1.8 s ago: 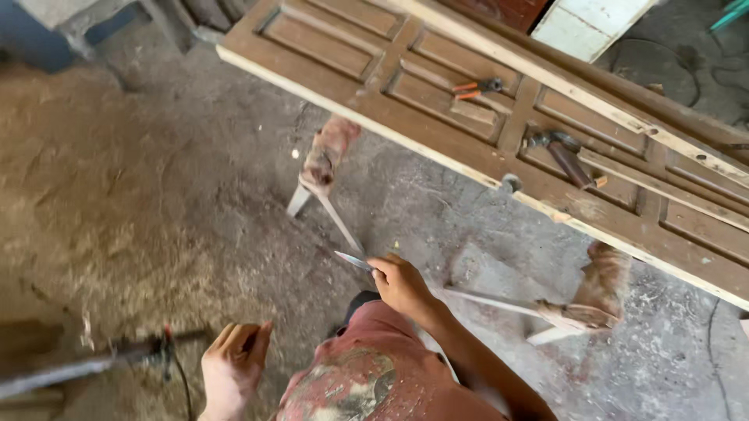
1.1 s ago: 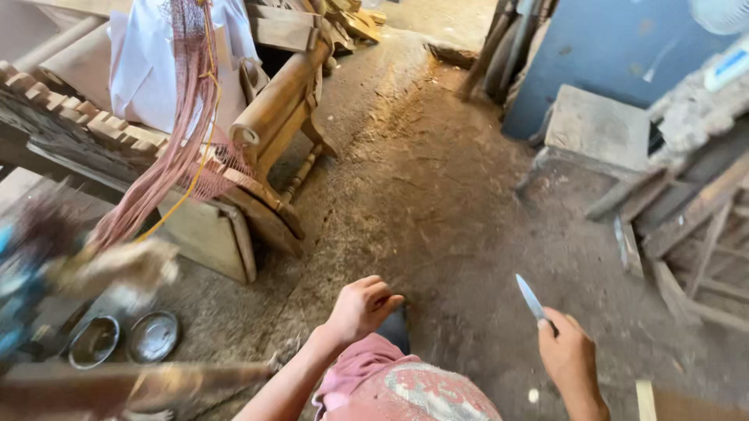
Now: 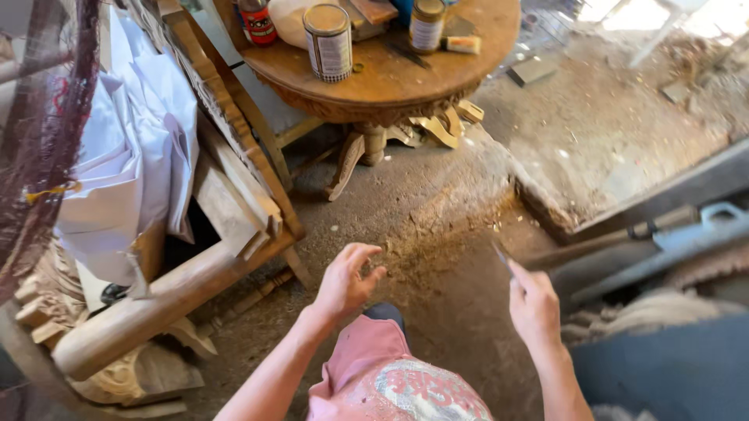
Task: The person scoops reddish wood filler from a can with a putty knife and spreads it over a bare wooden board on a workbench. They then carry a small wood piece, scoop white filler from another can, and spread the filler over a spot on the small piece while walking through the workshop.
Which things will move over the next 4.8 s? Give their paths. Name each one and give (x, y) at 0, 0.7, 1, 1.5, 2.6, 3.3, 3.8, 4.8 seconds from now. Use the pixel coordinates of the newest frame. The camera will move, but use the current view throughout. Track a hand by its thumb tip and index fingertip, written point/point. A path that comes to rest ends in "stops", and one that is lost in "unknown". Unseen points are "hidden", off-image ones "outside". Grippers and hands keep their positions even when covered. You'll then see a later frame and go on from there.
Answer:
small knife with dark handle: (506, 260) (460, 110) (512, 128) (523, 106) (461, 71) (382, 198) (331, 368) outside
small rectangular wood piece: (372, 8) (372, 8) (372, 8) outside (398, 142) (394, 265) outside outside
left hand: (383, 272)/(379, 250) (390, 32)/(369, 15) (366, 32)/outside outside (396, 154)/(387, 152) (390, 302)/(387, 295) outside outside
right hand: (516, 281)/(513, 265) (481, 126)/(466, 108) (521, 141)/(515, 122) (523, 110)/(515, 94) (474, 74)/(471, 70) (406, 207)/(404, 207) (348, 378)/(347, 371) outside

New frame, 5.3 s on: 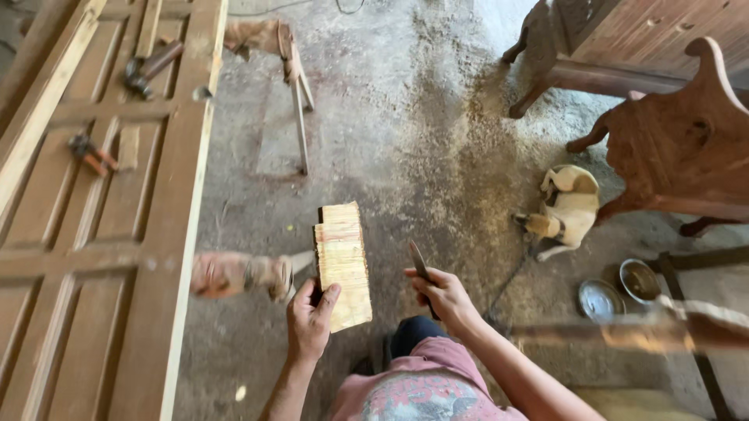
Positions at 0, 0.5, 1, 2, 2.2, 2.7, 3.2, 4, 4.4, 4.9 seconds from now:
small knife with dark handle: (423, 276) (440, 126) outside outside outside outside outside outside outside outside
small rectangular wood piece: (344, 265) (376, 67) outside outside outside outside outside outside outside outside
left hand: (334, 286)/(336, 285) (366, 88)/(367, 93) outside/(392, 1) outside outside outside outside outside outside outside
right hand: (415, 280)/(407, 277) (435, 124)/(428, 126) outside outside outside outside outside outside outside outside

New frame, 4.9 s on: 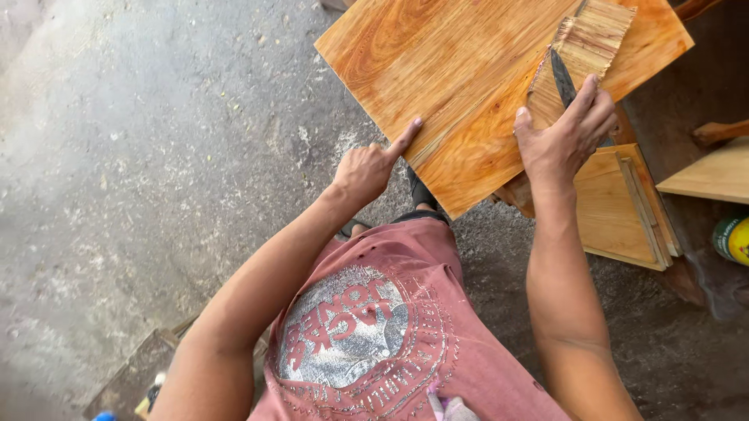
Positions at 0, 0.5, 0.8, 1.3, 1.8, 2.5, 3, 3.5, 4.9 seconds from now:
small knife with dark handle: (566, 91) (559, 94) (557, 94) (559, 93) (557, 93) (272, 118) (101, 173) (13, 213) outside
blue-labelled can of reddish filler: (105, 416) (105, 416) (105, 416) (105, 416) (105, 416) (105, 416) (105, 416) (105, 416) outside
left hand: (379, 164)/(418, 119) (384, 163)/(423, 113) (372, 169)/(414, 127) (369, 163)/(405, 120) (361, 167)/(372, 149) (218, 207)/(220, 220) (67, 247)/(80, 252) (4, 325)/(5, 328) outside
right hand: (522, 113)/(591, 82) (513, 114)/(588, 84) (511, 111)/(586, 84) (513, 117)/(586, 83) (510, 124)/(589, 82) (290, 130)/(277, 118) (106, 168)/(104, 167) (7, 203)/(12, 209) outside

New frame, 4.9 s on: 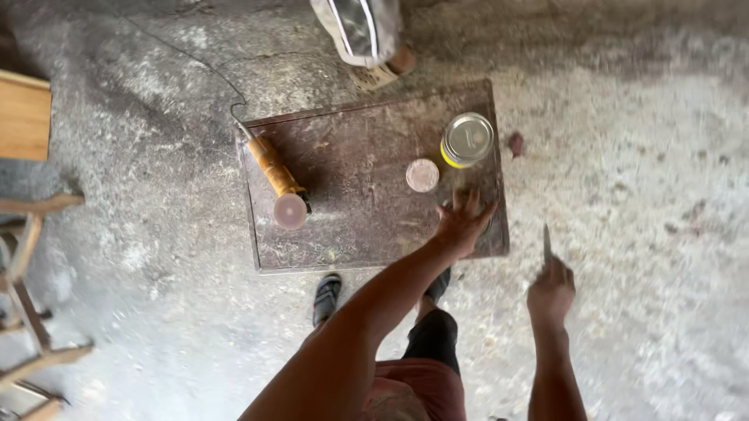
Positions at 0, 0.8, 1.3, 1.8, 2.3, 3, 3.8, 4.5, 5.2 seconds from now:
small knife with dark handle: (548, 250) hidden hidden hidden outside outside outside outside outside
blue-labelled can of reddish filler: (466, 201) (261, 349) (77, 413) outside outside outside outside outside outside
round metal can lid: hidden (197, 390) outside outside outside outside outside outside outside
large yellow and black can: (466, 140) (459, 173) (215, 197) (9, 217) outside outside stops
left hand: (479, 244)/(513, 189) (270, 379)/(225, 338) outside outside outside outside outside outside outside
right hand: (546, 250)/(546, 235) (422, 164)/(502, 123) unknown

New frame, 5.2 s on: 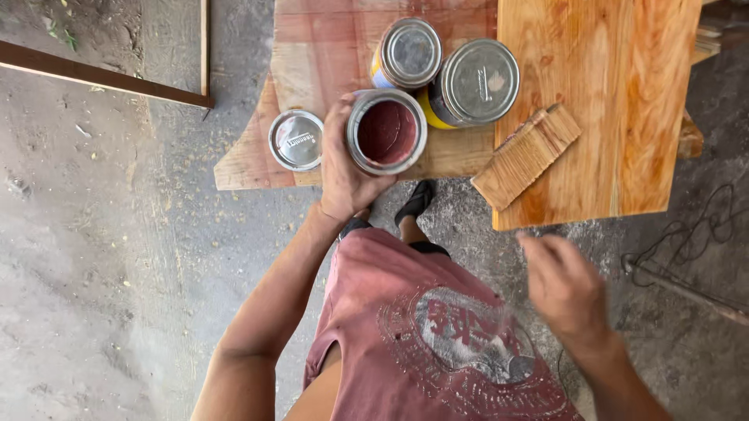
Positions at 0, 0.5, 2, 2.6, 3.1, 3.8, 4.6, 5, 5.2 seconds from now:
small knife with dark handle: (522, 236) hidden (521, 177) (549, 178) (451, 163) (509, 151) (533, 174) (493, 172) (476, 164)
blue-labelled can of reddish filler: (386, 131) (416, 153) (404, 143) (404, 143) (419, 141) (424, 145) stops
round metal can lid: (298, 140) (298, 140) (298, 140) (298, 140) (298, 140) (298, 140) (302, 140) (322, 148) (343, 150)
left hand: (402, 164)/(343, 106) (420, 196)/(415, 134) (489, 219)/(469, 169) (482, 220)/(469, 178) (444, 175)/(385, 123) (404, 188)/(353, 117) (324, 165)/(282, 102) (347, 169)/(291, 110) (356, 175)/(313, 135)
right hand: (530, 254)/(518, 237) (448, 178)/(448, 148) (535, 209)/(536, 191) (559, 203)/(559, 185) (476, 181)/(473, 165) (549, 150)/(544, 144) (546, 199)/(546, 181) (532, 191)/(519, 173) (450, 165)/(451, 156)

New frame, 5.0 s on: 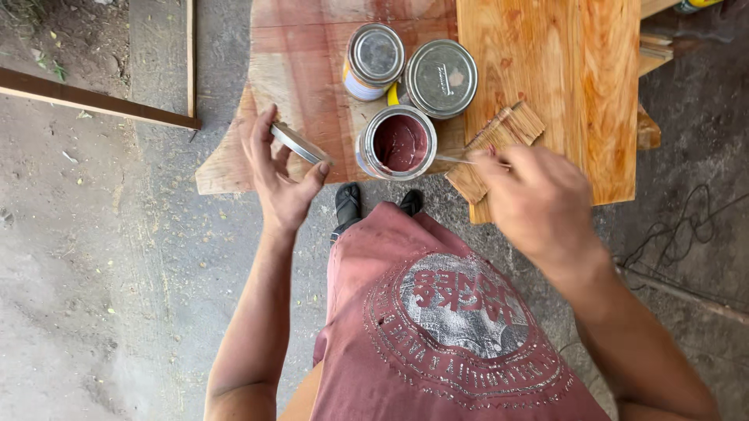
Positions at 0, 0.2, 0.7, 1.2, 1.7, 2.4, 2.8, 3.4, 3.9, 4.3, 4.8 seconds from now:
small knife with dark handle: (462, 160) (446, 155) (413, 143) (537, 166) (503, 170) (471, 156) (441, 143) (516, 172) (510, 172) (512, 174) (523, 221)
round metal can lid: (300, 144) (320, 143) (340, 129) (381, 137) (370, 139) (352, 106) (341, 107) (403, 141) (408, 140) (405, 136) (402, 150)
left hand: (326, 167)/(271, 113) (334, 171)/(293, 136) (343, 157)/(323, 136) (390, 174)/(350, 138) (379, 177)/(337, 143) (374, 127)/(334, 117) (373, 132)/(327, 118) (409, 182)/(386, 127) (405, 188)/(408, 97) (408, 185)/(402, 99) (397, 189)/(394, 106)
right hand: (499, 176)/(485, 160) (422, 157)/(423, 149) (438, 138)/(440, 141) (565, 176)/(566, 170) (518, 195)/(516, 177) (410, 153)/(412, 145) (472, 139)/(474, 138) (531, 191)/(532, 174) (513, 199)/(516, 179) (520, 200)/(520, 182) (518, 240)/(521, 232)

